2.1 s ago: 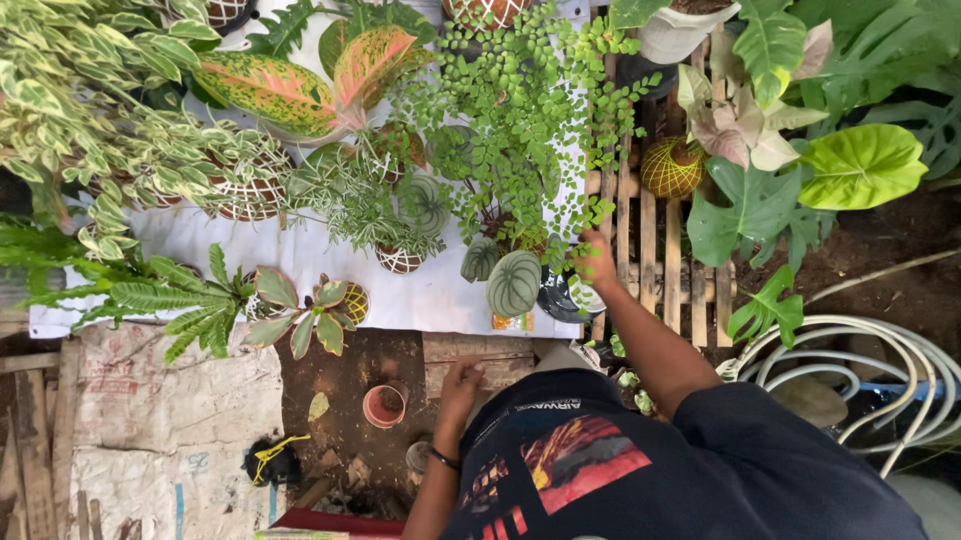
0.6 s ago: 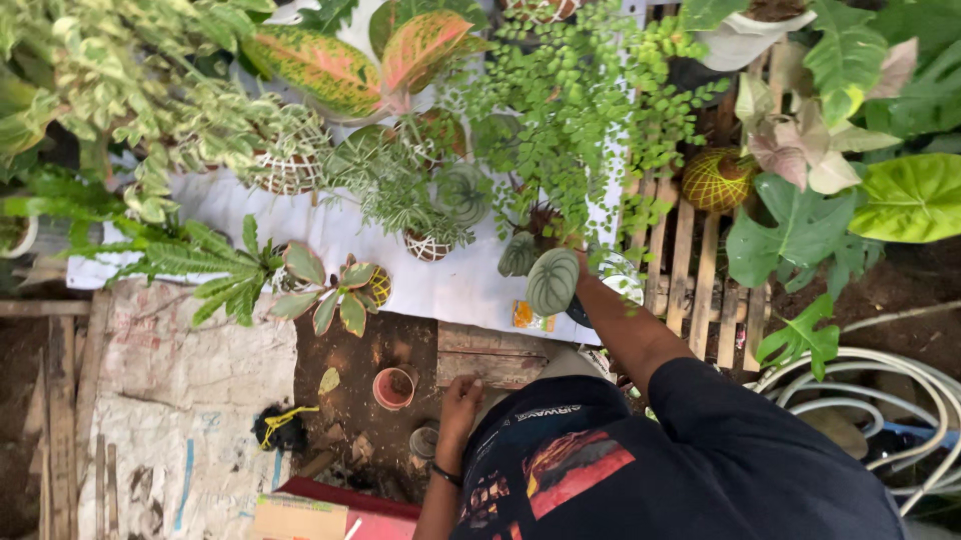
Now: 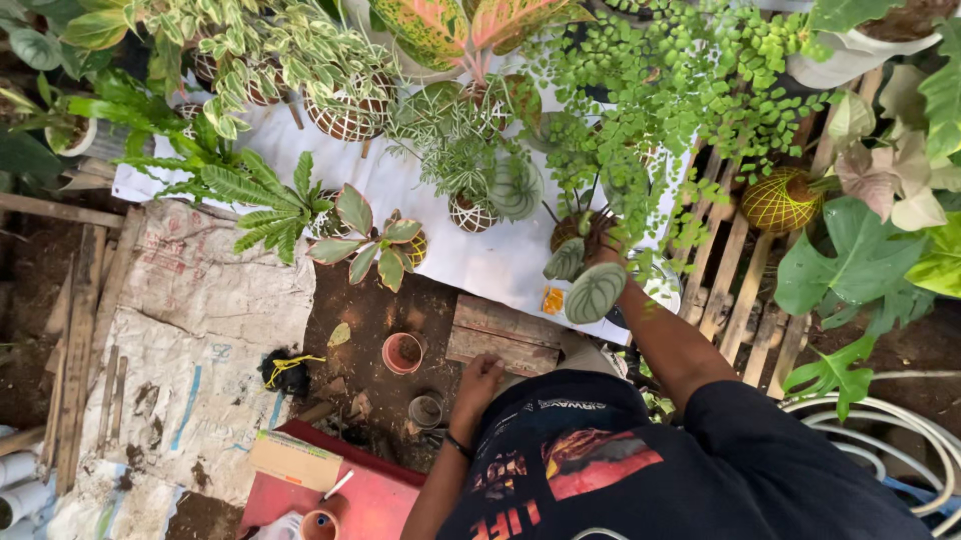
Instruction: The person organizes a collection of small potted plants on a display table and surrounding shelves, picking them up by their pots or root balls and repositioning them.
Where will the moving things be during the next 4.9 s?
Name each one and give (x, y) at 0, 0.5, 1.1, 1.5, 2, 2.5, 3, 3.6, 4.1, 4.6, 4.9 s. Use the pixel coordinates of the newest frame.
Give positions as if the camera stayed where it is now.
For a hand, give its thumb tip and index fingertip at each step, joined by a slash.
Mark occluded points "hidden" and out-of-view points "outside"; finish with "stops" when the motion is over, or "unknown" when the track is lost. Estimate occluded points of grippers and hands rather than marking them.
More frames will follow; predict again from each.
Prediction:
watermelon peperomia in yellow-netted root ball: (580, 240) (588, 280) (740, 318) (709, 229) (712, 182) (705, 182) (712, 191) stops
pink syngonium in yellow-netted root ball: (787, 197) (787, 197) (787, 197) (787, 197) (787, 197) (787, 197) (802, 199) (824, 203) (827, 210) (809, 222) (814, 218)
left hand: (502, 364)/(501, 361) (509, 354)/(509, 352) (531, 345)/(529, 345) (533, 349)/(532, 348) (527, 354)/(526, 353) (540, 336)/(538, 338) (544, 336)/(543, 336) (553, 338)/(550, 342) (555, 334)/(553, 336) (549, 332)/(544, 337) (547, 332)/(544, 333)
right hand: (571, 258)/(593, 214) (572, 320)/(597, 264) (702, 328)/(742, 312) (693, 252)/(727, 231) (768, 199)/(785, 164) (703, 171)/(759, 155) (761, 207)/(834, 196) (787, 212)/(840, 190) (798, 228)/(835, 203) (773, 246)/(781, 219) (773, 222)/(828, 237)

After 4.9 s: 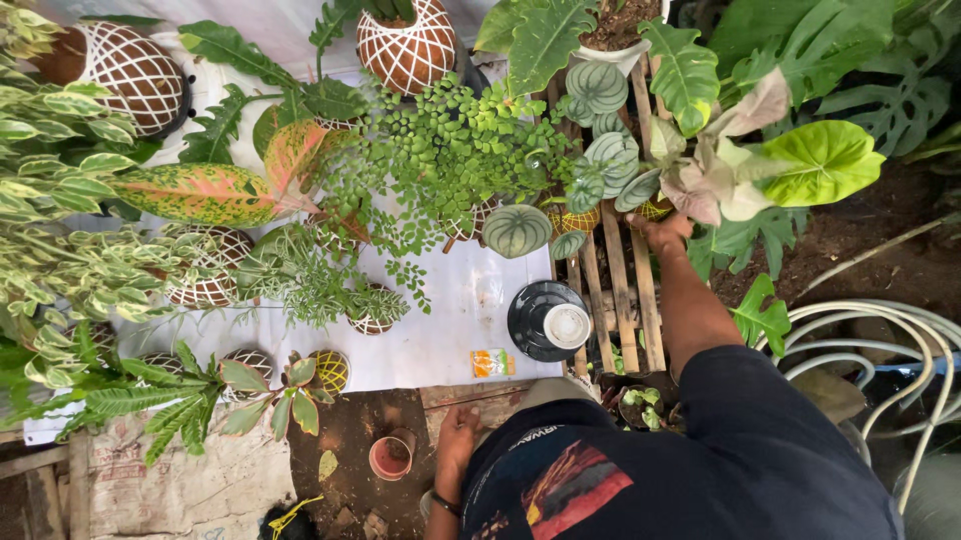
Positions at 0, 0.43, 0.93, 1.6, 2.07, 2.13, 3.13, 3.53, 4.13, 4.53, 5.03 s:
black saucer with white cup stand: (551, 321) (551, 321) (551, 321) (551, 321) (548, 322) (548, 319) (486, 331) (413, 415) outside outside outside
left hand: (476, 406)/(477, 407) (475, 406)/(474, 405) (445, 433)/(446, 426) (416, 470)/(417, 464) (423, 479)/(423, 477) (424, 478)/(424, 478) (434, 491)/(435, 485) (425, 526)/(429, 523) outside outside outside
right hand: (632, 216)/(683, 208) (597, 264)/(624, 239) (480, 310)/(480, 296) (574, 360)/(581, 355) (562, 327)/(580, 319) (562, 330)/(581, 322) (503, 335)/(510, 326) (424, 407)/(425, 396) outside (280, 536)/(272, 528) outside

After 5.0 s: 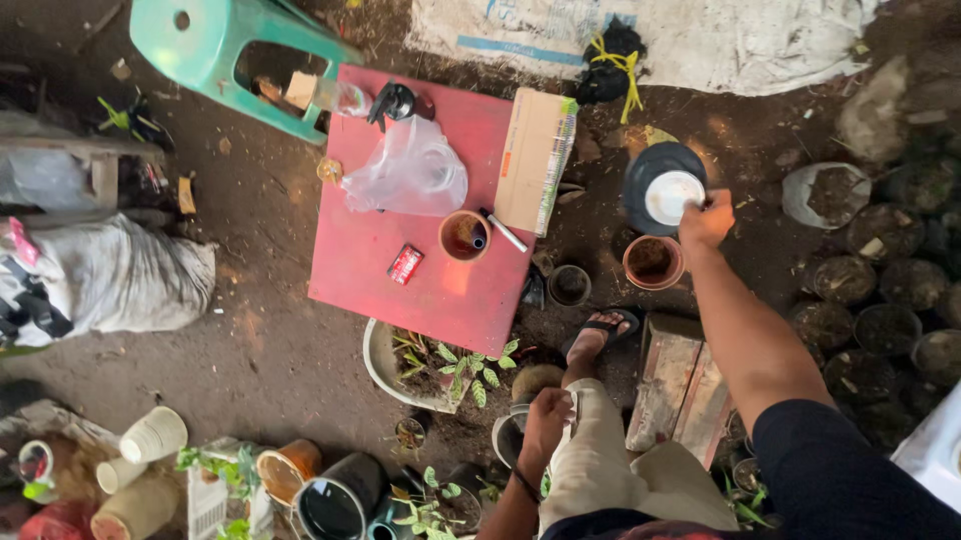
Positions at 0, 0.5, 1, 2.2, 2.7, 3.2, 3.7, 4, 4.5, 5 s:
black saucer with white cup stand: (667, 191) (548, 169) (526, 179) stops
left hand: (568, 400)/(569, 395) (574, 410)/(577, 408) (582, 408)/(585, 408) outside outside outside (826, 504)/(817, 496) (842, 533)/(826, 523) outside outside
right hand: (685, 198)/(701, 189) (566, 181)/(578, 174) (570, 239)/(597, 221) outside outside outside outside outside outside outside

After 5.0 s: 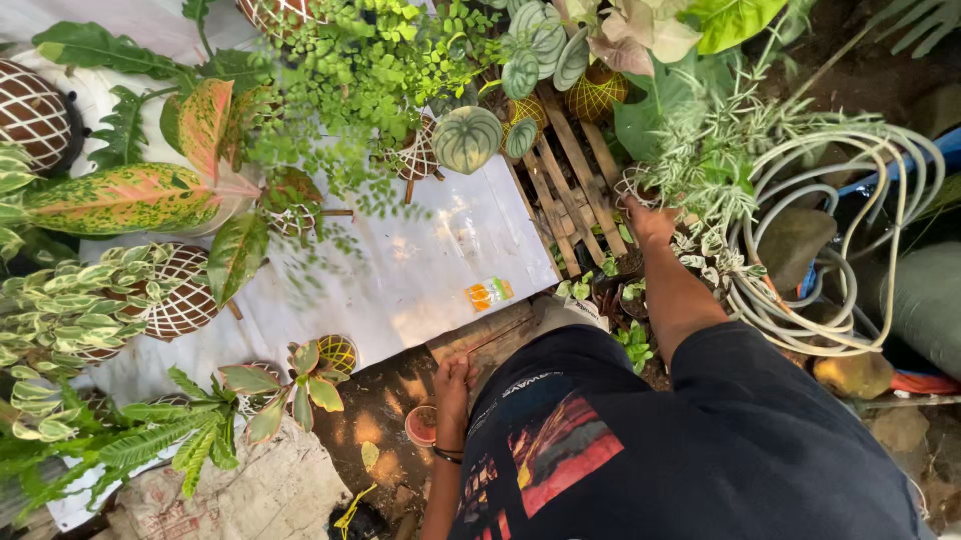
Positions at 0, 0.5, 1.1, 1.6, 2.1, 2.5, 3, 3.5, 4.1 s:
pink-edged rubber plant in yellow-netted ball: (314, 369) (314, 369) (314, 369) (313, 367) (329, 352) (391, 280) (538, 228) (568, 227) (575, 225)
left hand: (463, 358)/(466, 358) (462, 364)/(468, 364) (425, 439)/(430, 432) (409, 512)/(414, 506) (379, 497)/(384, 490) (411, 470)/(415, 466) (427, 410)/(433, 405) (446, 395)/(450, 392) (448, 394)/(453, 391)
right hand: (620, 203)/(625, 188) (619, 199)/(668, 208) (438, 365)/(432, 339) (311, 377)/(308, 354) (326, 373)/(314, 345) (385, 292)/(393, 262) (525, 236)/(542, 211) (552, 233)/(564, 213) (550, 225)/(559, 210)

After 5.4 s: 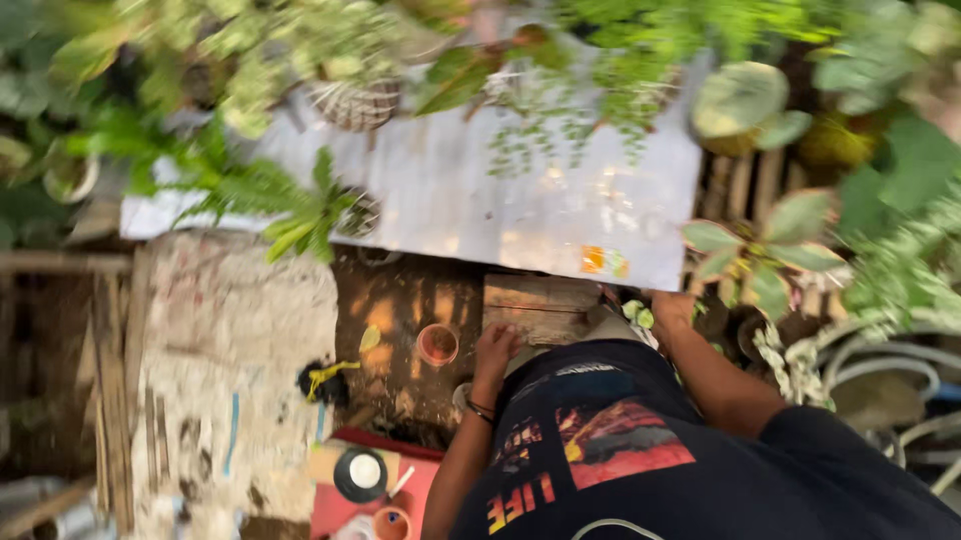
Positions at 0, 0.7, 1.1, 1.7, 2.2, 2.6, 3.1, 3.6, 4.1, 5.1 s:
broad-leaved bird's nest fern in netted ball: (329, 214) (329, 214) (329, 214) (329, 214) (329, 214) (329, 214) (329, 214) (330, 213) (341, 210) (515, 263)
left hand: (510, 326)/(514, 326) (417, 371)/(422, 372) (421, 379)/(425, 378) (464, 382)/(469, 380) (381, 388)/(387, 392) (363, 417)/(370, 415) (351, 418)/(358, 413) (298, 334)/(307, 332) (278, 270)/(284, 269) (344, 241)/(351, 245)
right hand: (642, 284)/(653, 288) (576, 289)/(594, 287) (546, 321)/(554, 314) (620, 313)/(629, 308) (547, 355)/(555, 345) (489, 322)/(496, 310) (409, 270)/(417, 244) (327, 233)/(321, 206) (329, 225)/(333, 205) (504, 266)/(527, 259)

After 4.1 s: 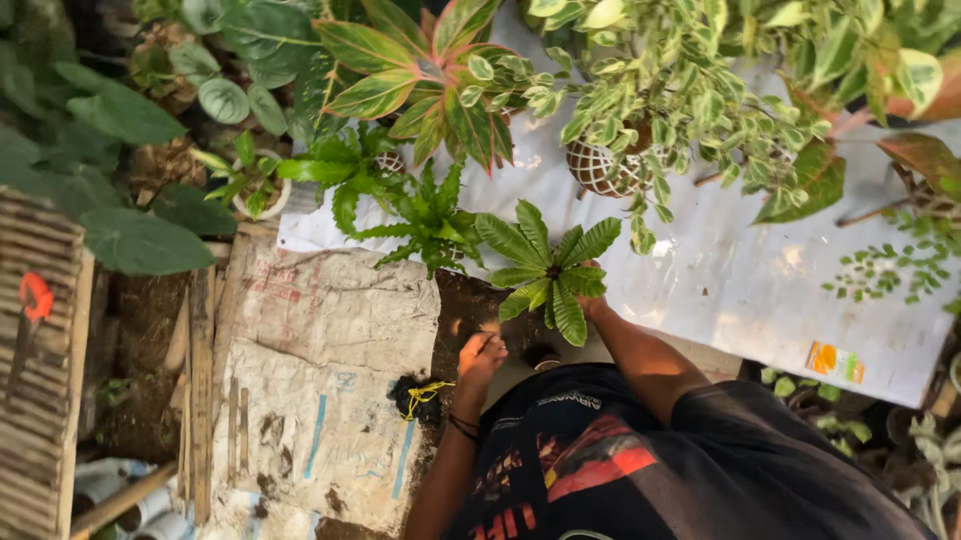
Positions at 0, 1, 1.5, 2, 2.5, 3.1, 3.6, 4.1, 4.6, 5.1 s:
broad-leaved bird's nest fern in netted ball: (553, 272) (765, 362) (873, 334) (878, 342) (890, 353) (900, 350) stops
narrow crinkly fern in netted ball: (431, 228) (431, 228) (431, 228) (431, 228) (431, 228) (431, 228) (454, 228) (497, 246) (662, 308) (777, 326)
left hand: (496, 340)/(498, 336) (577, 318)/(579, 320) (623, 319)/(621, 321) (641, 319)/(636, 323) (644, 298)/(641, 300) (523, 276)/(524, 274) (439, 257)/(432, 237) (486, 271)/(486, 242) (632, 315)/(651, 291) (760, 330)/(777, 307)
right hand: (548, 292)/(549, 268) (774, 374)/(799, 368) (921, 374)/(931, 362) (915, 357)/(942, 363) (862, 349)/(914, 367) (594, 288)/(609, 278) (468, 258)/(485, 236) (489, 269)/(508, 248) (642, 334)/(659, 327) (760, 345)/(777, 334)

